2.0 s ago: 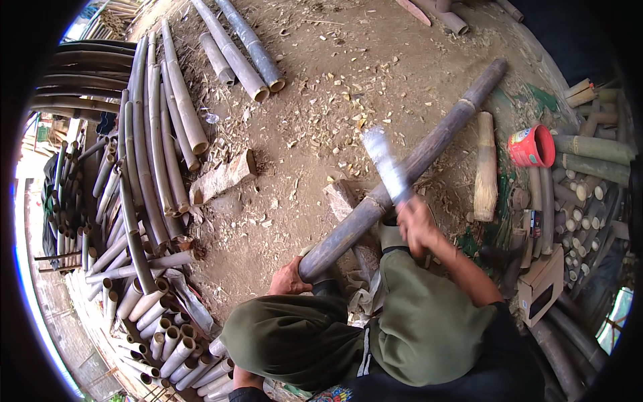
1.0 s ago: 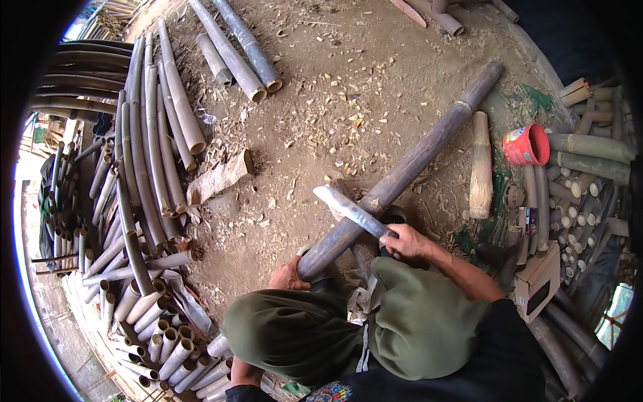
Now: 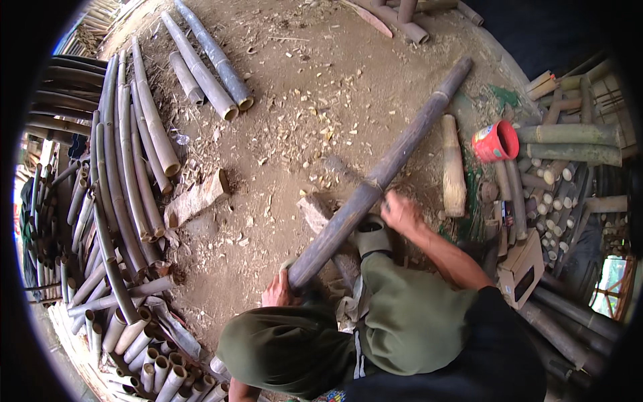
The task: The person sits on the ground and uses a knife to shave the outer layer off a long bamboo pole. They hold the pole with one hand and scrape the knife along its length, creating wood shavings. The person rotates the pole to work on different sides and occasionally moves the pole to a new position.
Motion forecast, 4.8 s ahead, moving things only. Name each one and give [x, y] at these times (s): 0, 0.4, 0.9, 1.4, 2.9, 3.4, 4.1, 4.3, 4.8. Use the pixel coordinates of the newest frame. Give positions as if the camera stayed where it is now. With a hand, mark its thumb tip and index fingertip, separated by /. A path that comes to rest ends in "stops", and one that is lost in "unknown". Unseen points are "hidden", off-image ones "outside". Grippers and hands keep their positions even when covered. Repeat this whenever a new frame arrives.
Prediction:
machete knife: [360, 181] [376, 166] [385, 163] [371, 168] [355, 181] [344, 202] [357, 179] [378, 146] [375, 163]
left hand: [302, 295]/[287, 270] [300, 296]/[287, 269] [301, 297]/[286, 271] [299, 302]/[286, 275] [297, 308]/[284, 285] [296, 309]/[280, 287] [297, 309]/[280, 288] [296, 307]/[278, 289] [287, 306]/[272, 283]
right hand: [383, 206]/[391, 200] [385, 193]/[393, 190] [392, 194]/[399, 191] [388, 197]/[395, 192] [385, 194]/[392, 189] [383, 196]/[389, 191] [378, 198]/[384, 190] [385, 186]/[392, 179] [387, 195]/[395, 190]

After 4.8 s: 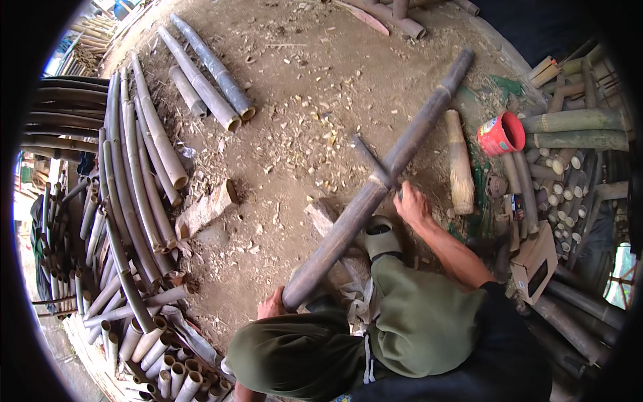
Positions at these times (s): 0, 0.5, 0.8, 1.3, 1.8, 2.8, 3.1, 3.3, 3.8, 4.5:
machete knife: [377, 166] [371, 177] [380, 168] [366, 183] [356, 203] [424, 134] [434, 164] [427, 177] [371, 194] [350, 206]
dark gray bamboo pole: [381, 180] [382, 180] [385, 179] [379, 182] [377, 179] [376, 180] [376, 163] [371, 188] [366, 198] hidden
left hand: [298, 312]/[283, 291] [300, 312]/[286, 289] [303, 307]/[289, 291] [308, 314]/[291, 292] [310, 307]/[299, 292] [299, 310]/[283, 296] [286, 315]/[270, 302] [311, 294]/[291, 271] [302, 317]/[283, 300] unknown
right hand: [391, 197]/[399, 192] [396, 197]/[403, 191] [399, 195]/[405, 191] [393, 200]/[399, 194] [391, 202]/[397, 194] [429, 168]/[436, 169] [432, 194]/[440, 196] [421, 205]/[425, 204] [389, 217]/[388, 221] [375, 224]/[380, 231]

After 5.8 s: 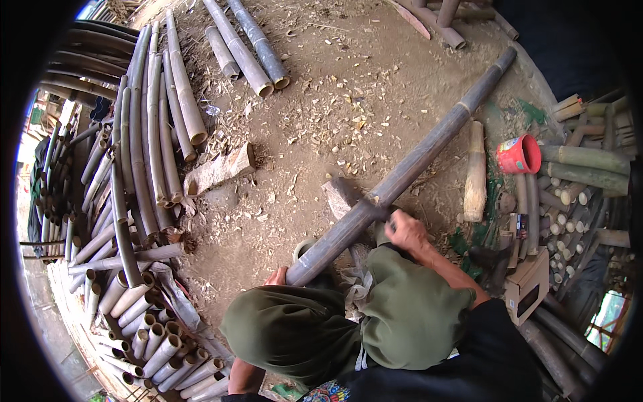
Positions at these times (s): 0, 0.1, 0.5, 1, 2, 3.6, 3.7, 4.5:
machete knife: [367, 204] [381, 181] [355, 219] [350, 219] [353, 217] [353, 214] [365, 195] [369, 185]

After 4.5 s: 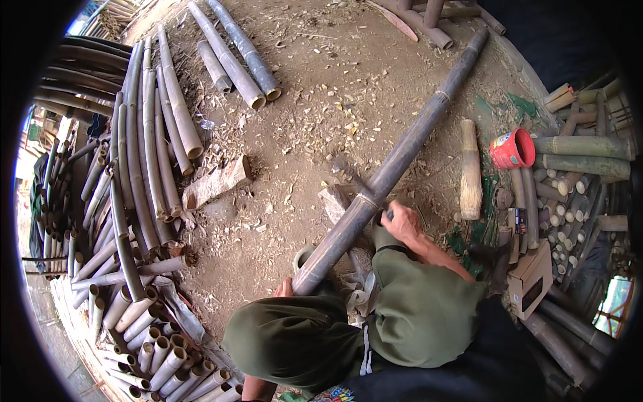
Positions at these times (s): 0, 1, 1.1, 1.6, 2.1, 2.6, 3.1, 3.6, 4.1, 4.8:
machete knife: [364, 188] [343, 221] [376, 169] [367, 185] [355, 199] [337, 232] [447, 176] stops
dark gray bamboo pole: hidden hidden hidden [375, 189] [372, 190] [368, 189] [367, 187] [318, 214] [234, 179] [214, 133]
right hand: [379, 214]/[387, 211] [376, 227]/[383, 220] [379, 216]/[388, 212] [375, 218]/[384, 213] [377, 219]/[385, 214] [374, 230]/[378, 221] [421, 191]/[442, 185] [320, 227]/[305, 235] [236, 209]/[237, 212] [260, 180]/[260, 170]

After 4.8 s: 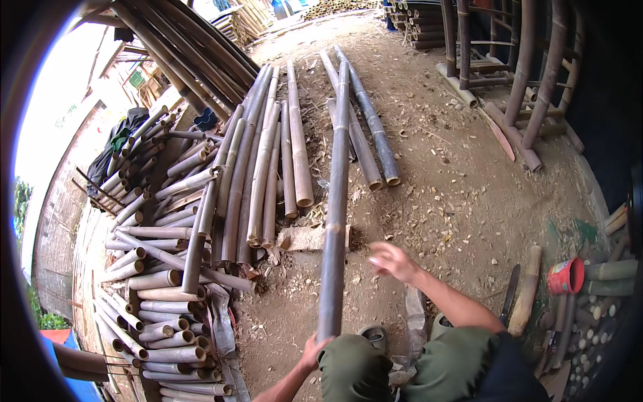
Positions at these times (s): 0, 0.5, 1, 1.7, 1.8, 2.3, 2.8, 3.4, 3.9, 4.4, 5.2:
dark gray bamboo pole: [337, 196] [361, 113] stops
gray-brown bamboo pole: [241, 163] [241, 163] [241, 163] [241, 163] [241, 163] [241, 163] [241, 163] [244, 169] [244, 168] [274, 162] [286, 163]
left hand: [332, 338]/[330, 331] [357, 204]/[344, 193] [314, 204]/[296, 202] [312, 211]/[306, 196] [319, 223]/[317, 207] [328, 339]/[321, 327] [285, 339]/[276, 333] [243, 264]/[230, 257] [239, 253]/[244, 251] [284, 237]/[299, 235] [250, 256]/[256, 255]
right hand: [373, 259]/[371, 248] [456, 318]/[455, 313] [440, 343]/[440, 341] [438, 334]/[440, 333] [439, 333]/[440, 331] [450, 323]/[448, 320] [486, 345]/[476, 308] [445, 303]/[451, 277] [424, 281]/[433, 264] [421, 269]/[429, 253] [424, 252]/[432, 242]

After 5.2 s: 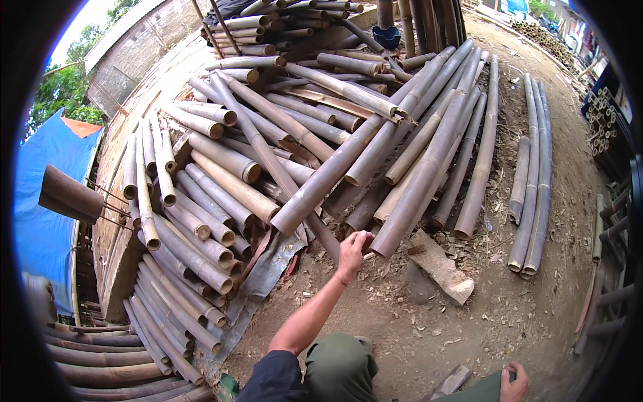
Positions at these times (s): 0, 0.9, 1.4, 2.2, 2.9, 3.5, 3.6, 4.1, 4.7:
reddish-brown bamboo pole: hidden [395, 131] [475, 166] [488, 193] [537, 271] [474, 276] [458, 268] [314, 323] [375, 388]
left hand: [373, 234]/[376, 233] [348, 171]/[348, 177] [437, 242]/[424, 236] [440, 292]/[445, 294] [498, 307]/[485, 303] [472, 380]/[473, 377] [470, 381]/[473, 376] [352, 332]/[350, 320] [426, 394]/[454, 369]
right hand: [506, 371]/[512, 364] [504, 378]/[513, 370] [490, 342]/[506, 319] [488, 332]/[489, 308] [491, 389]/[498, 368] outside outside outside outside/[472, 384]

